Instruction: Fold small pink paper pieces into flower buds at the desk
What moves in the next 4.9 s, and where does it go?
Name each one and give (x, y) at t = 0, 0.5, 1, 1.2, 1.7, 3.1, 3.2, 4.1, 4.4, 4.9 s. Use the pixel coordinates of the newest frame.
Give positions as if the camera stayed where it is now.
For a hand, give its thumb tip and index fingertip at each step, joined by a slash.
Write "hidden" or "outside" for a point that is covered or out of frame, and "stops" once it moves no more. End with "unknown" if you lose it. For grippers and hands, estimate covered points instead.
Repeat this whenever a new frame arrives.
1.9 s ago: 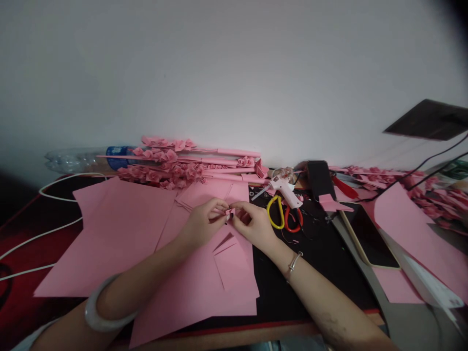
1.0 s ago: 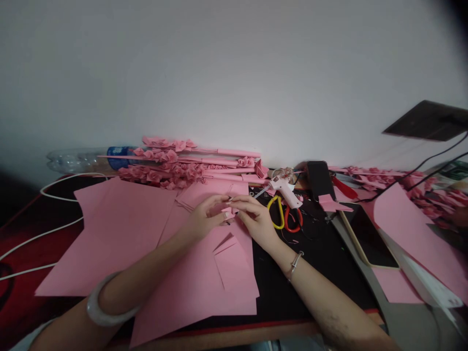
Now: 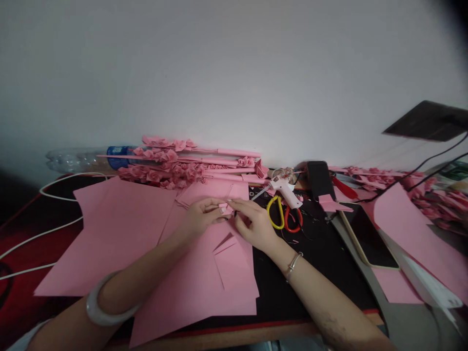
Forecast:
small folded pink paper piece: (226, 209) (226, 209) (225, 209) (226, 210) (230, 217) (229, 209) stops
left hand: (229, 209)/(229, 205) (227, 206)/(229, 204) (228, 209)/(227, 205) (231, 211)/(230, 207) (236, 219)/(232, 215) (225, 212)/(231, 206) (225, 213)/(231, 206) (223, 211)/(229, 203) (224, 210)/(230, 206) (227, 205)/(226, 224)
right hand: (239, 216)/(226, 203) (238, 219)/(224, 203) (238, 220)/(223, 203) (239, 213)/(229, 204) (235, 213)/(240, 223) (236, 216)/(238, 224) (236, 216)/(238, 224) (234, 219)/(236, 227) (235, 215)/(236, 224) (236, 211)/(236, 223)

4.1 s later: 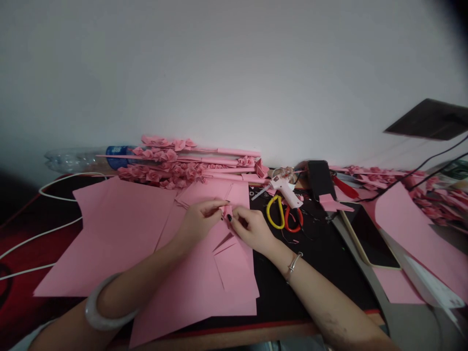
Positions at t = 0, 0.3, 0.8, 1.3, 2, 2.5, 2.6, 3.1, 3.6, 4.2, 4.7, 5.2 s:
left hand: (223, 211)/(228, 203) (224, 210)/(230, 207) (227, 205)/(226, 224) (230, 209)/(225, 229) (230, 213)/(223, 231) (227, 215)/(219, 231) (228, 217)/(221, 230) (231, 219)/(227, 230) (228, 214)/(225, 228) (229, 214)/(223, 231) (226, 208)/(223, 217) (225, 211)/(223, 222)
right hand: (234, 220)/(236, 227) (235, 216)/(236, 225) (235, 211)/(236, 223) (234, 212)/(236, 224) (234, 213)/(235, 224) (234, 213)/(234, 225) (234, 213)/(234, 224) (234, 214)/(234, 225) (235, 212)/(236, 224) (227, 227)/(236, 230) (236, 211)/(235, 224) (238, 211)/(236, 206)

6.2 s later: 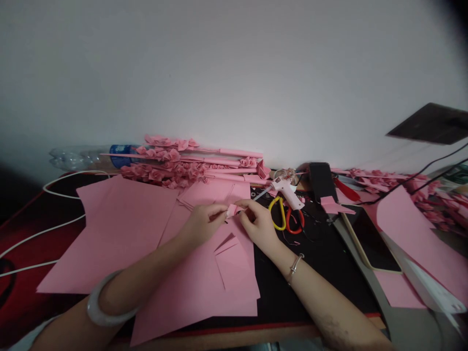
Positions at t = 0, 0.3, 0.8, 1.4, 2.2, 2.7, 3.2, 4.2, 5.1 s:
left hand: (230, 213)/(233, 219) (233, 214)/(238, 214) (233, 210)/(234, 213) (230, 207)/(233, 209) (238, 220)/(232, 218) (236, 218)/(233, 217) (233, 213)/(232, 211) (227, 214)/(233, 209) (223, 213)/(227, 211)
right hand: (243, 213)/(235, 205) (243, 211)/(232, 206) (240, 215)/(230, 208) (241, 219)/(227, 205) (237, 214)/(241, 225) (238, 212)/(243, 226) (238, 211)/(243, 224) (237, 218)/(240, 226) (237, 219)/(241, 227)

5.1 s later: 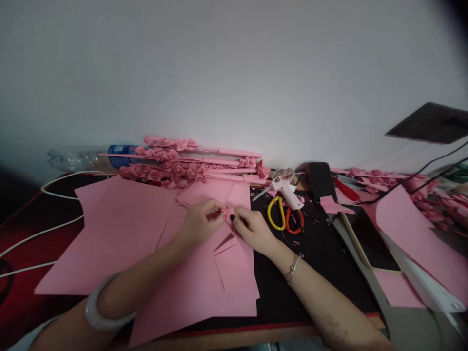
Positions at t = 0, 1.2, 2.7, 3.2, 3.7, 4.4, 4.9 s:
left hand: (222, 214)/(226, 212) (233, 212)/(228, 232) (235, 222)/(228, 233) (234, 217)/(232, 227) (232, 212)/(233, 222) (232, 214)/(235, 220) (232, 216)/(234, 226)
right hand: (236, 220)/(240, 228) (236, 213)/(239, 225) (235, 213)/(239, 226) (236, 214)/(239, 225) (232, 220)/(237, 215) (236, 211)/(240, 216) (236, 212)/(240, 217)

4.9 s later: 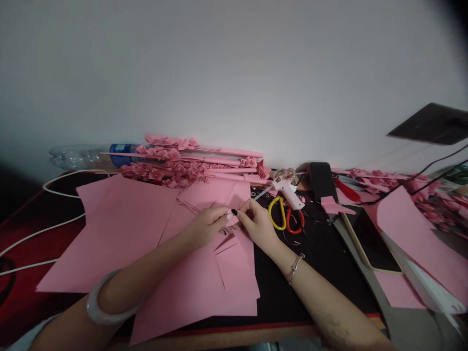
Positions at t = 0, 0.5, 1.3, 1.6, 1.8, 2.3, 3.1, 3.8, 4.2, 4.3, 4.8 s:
small folded pink paper piece: (232, 218) (233, 217) (231, 219) (232, 216) (231, 220) (234, 219) (231, 211) stops
left hand: (233, 216)/(235, 225) (234, 217)/(238, 222) (238, 218)/(235, 227) (234, 217)/(236, 222) (235, 218)/(232, 227) (234, 218)/(234, 228) (233, 212)/(236, 213) (233, 211)/(232, 210) stops

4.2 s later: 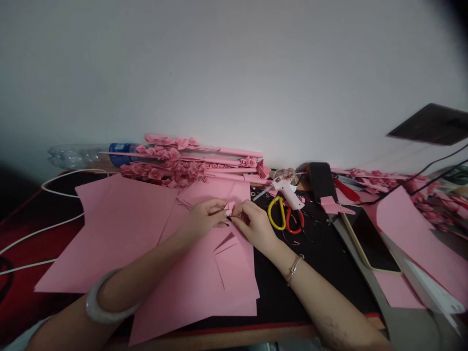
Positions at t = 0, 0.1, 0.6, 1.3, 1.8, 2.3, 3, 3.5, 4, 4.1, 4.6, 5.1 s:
left hand: (233, 211)/(231, 208) (232, 212)/(230, 208) (233, 214)/(231, 209) (233, 214)/(230, 210) (232, 212)/(231, 202) (236, 216)/(232, 206) (233, 217)/(229, 217) (235, 216)/(229, 220) (235, 219)/(228, 221) (237, 220)/(229, 222) (237, 220)/(232, 221) (235, 218)/(238, 217)
right hand: (234, 217)/(234, 219) (235, 216)/(233, 219) (238, 210)/(241, 218) (237, 212)/(241, 220) (238, 211)/(238, 221) (244, 208)/(241, 214) (241, 211)/(233, 209) (237, 215)/(229, 212) (235, 215)/(229, 215) (235, 216)/(228, 215) (242, 213)/(227, 215) (246, 208)/(231, 216)

